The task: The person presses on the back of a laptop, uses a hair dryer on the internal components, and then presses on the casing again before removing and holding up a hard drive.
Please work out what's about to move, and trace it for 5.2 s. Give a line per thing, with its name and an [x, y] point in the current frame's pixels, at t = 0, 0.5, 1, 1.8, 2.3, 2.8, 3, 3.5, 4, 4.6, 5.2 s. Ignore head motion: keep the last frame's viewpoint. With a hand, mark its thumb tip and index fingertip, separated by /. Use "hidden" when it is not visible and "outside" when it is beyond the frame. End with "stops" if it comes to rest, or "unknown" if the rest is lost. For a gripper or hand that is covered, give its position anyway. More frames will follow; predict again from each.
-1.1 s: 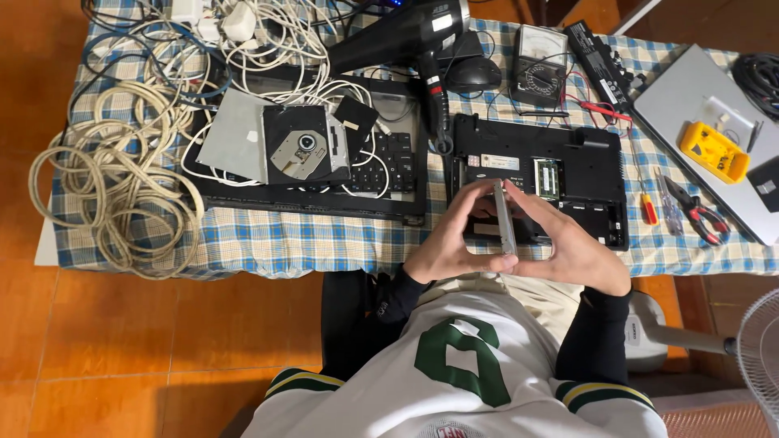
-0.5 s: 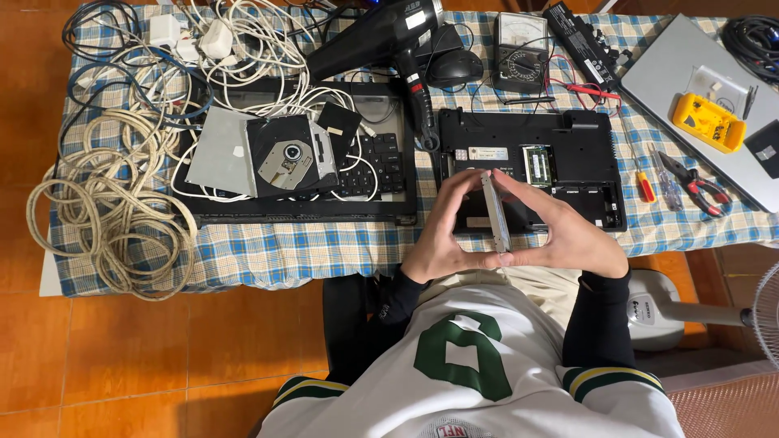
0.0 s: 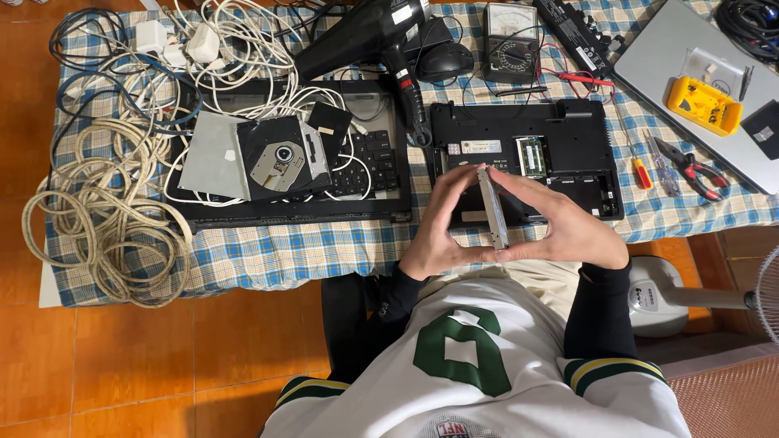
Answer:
right hand: [503, 264]/[494, 172] [503, 265]/[496, 171] [506, 264]/[497, 171] [505, 266]/[500, 168] [504, 269]/[496, 172] [502, 268]/[494, 171] [503, 267]/[494, 172] [502, 267]/[492, 174] [505, 266]/[493, 179] [503, 270]/[492, 181] [532, 276]/[517, 173]

